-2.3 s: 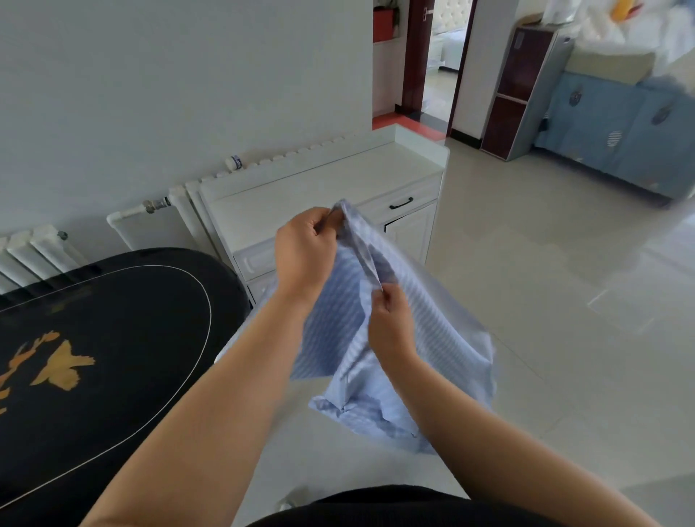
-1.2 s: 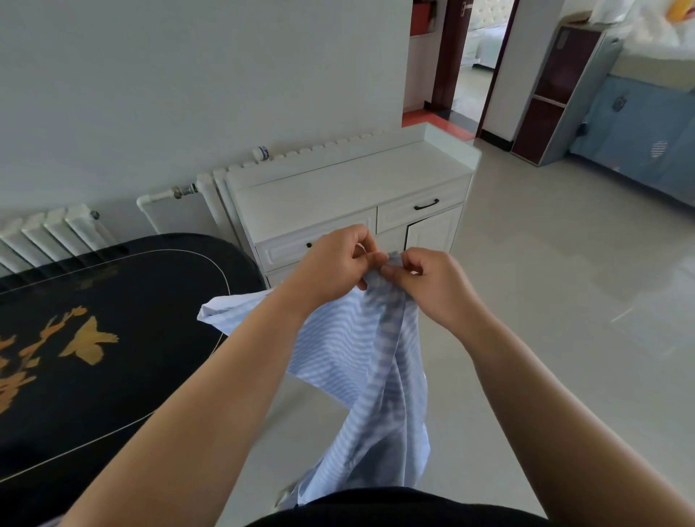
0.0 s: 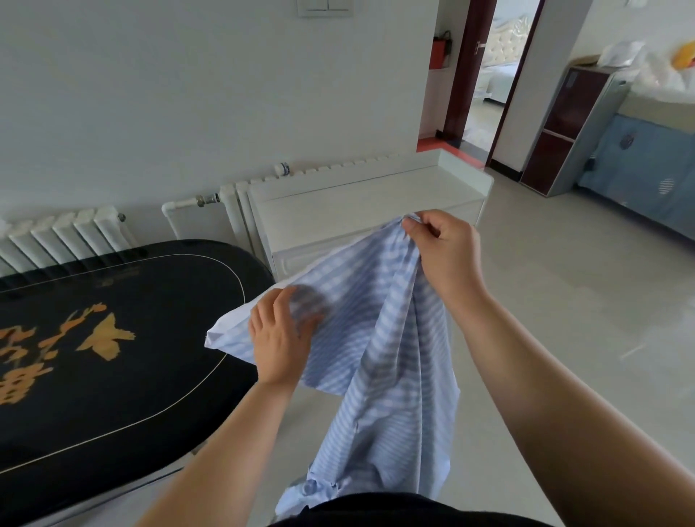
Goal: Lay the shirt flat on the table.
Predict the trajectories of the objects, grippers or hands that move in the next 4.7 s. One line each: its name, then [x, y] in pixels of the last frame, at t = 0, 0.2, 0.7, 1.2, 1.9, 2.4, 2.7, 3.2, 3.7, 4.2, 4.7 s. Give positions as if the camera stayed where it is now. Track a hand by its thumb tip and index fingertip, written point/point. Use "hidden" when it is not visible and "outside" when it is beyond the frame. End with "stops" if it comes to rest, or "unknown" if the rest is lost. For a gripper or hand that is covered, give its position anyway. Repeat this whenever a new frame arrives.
light blue checked shirt: [380, 348] [377, 346] [375, 344] [392, 344] [408, 339] [421, 328] [417, 329] [407, 331] [408, 342] [365, 336] [375, 321]
left hand: [318, 313]/[290, 289] [320, 315]/[290, 286] [262, 350]/[258, 356] [282, 366]/[283, 371] [291, 377]/[303, 376] [300, 358]/[323, 350] [313, 349]/[314, 357] [283, 316]/[285, 313] [264, 291]/[261, 298] [247, 225]/[245, 220] [238, 232]/[234, 234]
right hand: [406, 218]/[409, 237] [401, 220]/[412, 243] [430, 206]/[443, 233] [464, 193]/[482, 213] [475, 207]/[474, 226] [486, 190]/[487, 201] [477, 189]/[477, 205] [478, 207]/[496, 229] [485, 228]/[499, 254] [499, 239]/[494, 256] [499, 200]/[491, 214]

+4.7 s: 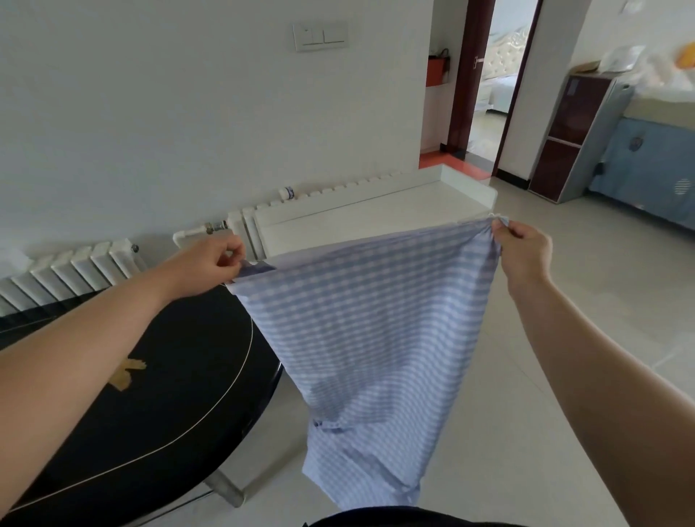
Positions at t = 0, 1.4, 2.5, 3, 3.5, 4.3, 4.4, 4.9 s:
light blue checked shirt: [375, 348] [402, 366] [389, 344] [413, 335] [216, 332] [115, 341] [108, 337] [15, 352]
left hand: [237, 264]/[232, 267] [271, 303]/[254, 296] [275, 253]/[260, 238] [298, 236]/[306, 204] [111, 207]/[109, 165] [18, 302]/[46, 294] [21, 303]/[38, 305] outside
right hand: [494, 220]/[487, 234] [516, 229]/[511, 245] [535, 233]/[529, 242] [505, 247]/[509, 251] [115, 297]/[138, 276] [44, 328]/[51, 327] [45, 328]/[40, 326] outside

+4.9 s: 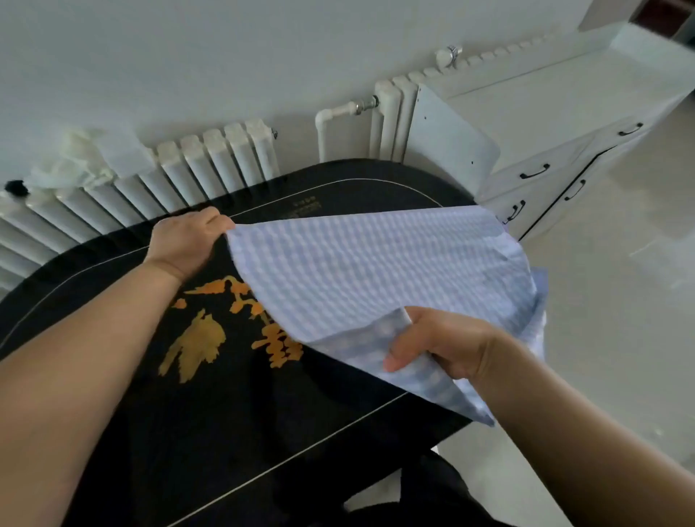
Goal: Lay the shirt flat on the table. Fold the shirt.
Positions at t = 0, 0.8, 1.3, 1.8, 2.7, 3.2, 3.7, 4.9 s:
light blue checked shirt: [407, 283] [316, 353] [309, 362] [283, 376] [174, 411] [230, 406] [316, 388] [319, 375]
left hand: [212, 235]/[224, 228] [162, 353]/[185, 374] [122, 396]/[128, 403] [59, 426]/[69, 436] outside [256, 413]/[244, 376] [478, 406]/[448, 328] [404, 341]/[375, 319]
right hand: [385, 368]/[348, 357] [180, 462]/[191, 446] [154, 492]/[184, 437] [202, 456]/[204, 419] [126, 496]/[129, 452] [298, 382]/[295, 365] [484, 289]/[513, 277] [456, 282]/[444, 265]

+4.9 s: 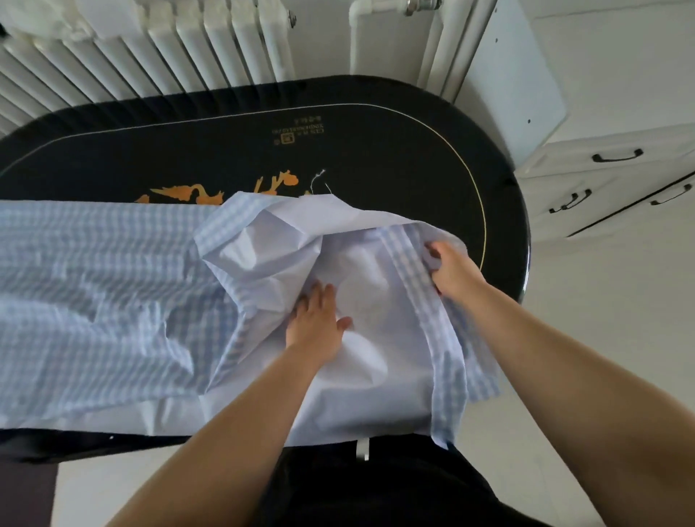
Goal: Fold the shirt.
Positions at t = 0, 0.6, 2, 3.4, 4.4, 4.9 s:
light blue checked shirt: [239, 321] [245, 319] [257, 317] [234, 317] stops
left hand: [345, 315]/[325, 281] [414, 248]/[392, 265] [292, 257]/[294, 249] [205, 249]/[203, 220] [200, 259]/[199, 245] [222, 361]/[204, 334]
right hand: [432, 270]/[429, 245] [437, 260]/[437, 265] [444, 237]/[437, 233] [506, 190]/[510, 202] [441, 317]/[467, 313] [489, 346]/[482, 353]

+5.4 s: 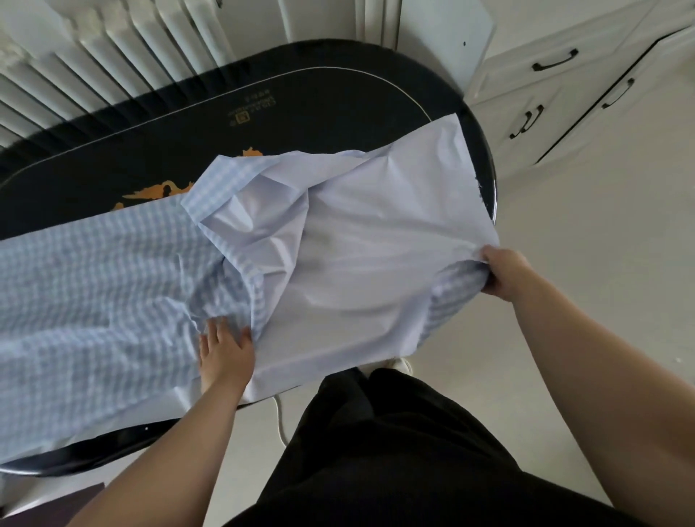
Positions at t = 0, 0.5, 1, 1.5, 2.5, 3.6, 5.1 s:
light blue checked shirt: [239, 288] [248, 285] [241, 290] [266, 299] [244, 302] [255, 299] [236, 282]
left hand: [244, 329]/[218, 318] [329, 257]/[327, 273] [295, 233]/[297, 238] [300, 223]/[303, 229] [253, 415]/[235, 375] [359, 359]/[347, 319] [371, 317]/[401, 284]
right hand: [473, 255]/[470, 256] [444, 193]/[439, 201] [459, 268]/[476, 263] [470, 258]/[477, 268] [512, 267]/[511, 282] [464, 294]/[463, 288] [418, 198]/[411, 205]

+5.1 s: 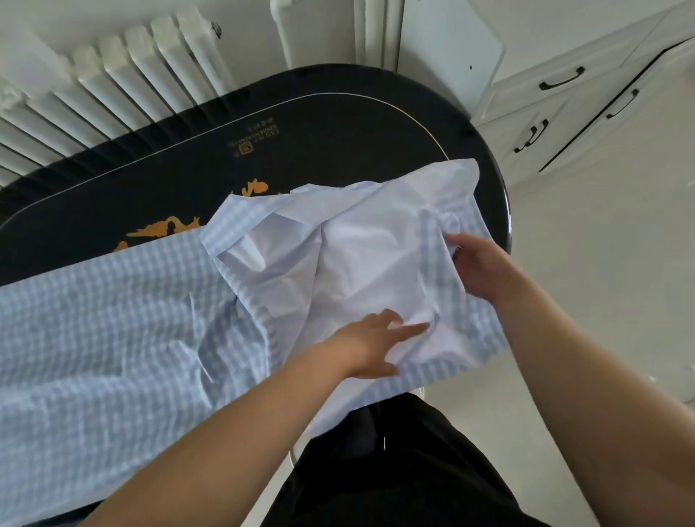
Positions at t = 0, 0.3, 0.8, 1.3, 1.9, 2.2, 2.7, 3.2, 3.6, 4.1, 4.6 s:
light blue checked shirt: [250, 331] [235, 323] [292, 307] [282, 300] [286, 315] [274, 318] [279, 315] [285, 311] [288, 312] [291, 300] [311, 282]
left hand: [392, 361]/[421, 325] [359, 255]/[374, 234] [328, 205]/[304, 200] [420, 194]/[424, 189] [255, 254]/[243, 227] [269, 251]/[249, 227] [269, 249]/[250, 226] [297, 261]/[250, 225] [289, 260]/[270, 226] [455, 250]/[416, 222] [425, 183]/[429, 195]
right hand: [436, 236]/[427, 242] [498, 226]/[491, 233] [426, 190]/[432, 160] [423, 165]/[426, 183] [355, 152]/[389, 176] [399, 168]/[409, 181] [474, 134]/[470, 153] [452, 150]/[461, 166] [476, 192]/[478, 200] [447, 184]/[439, 208] [459, 169]/[479, 167]

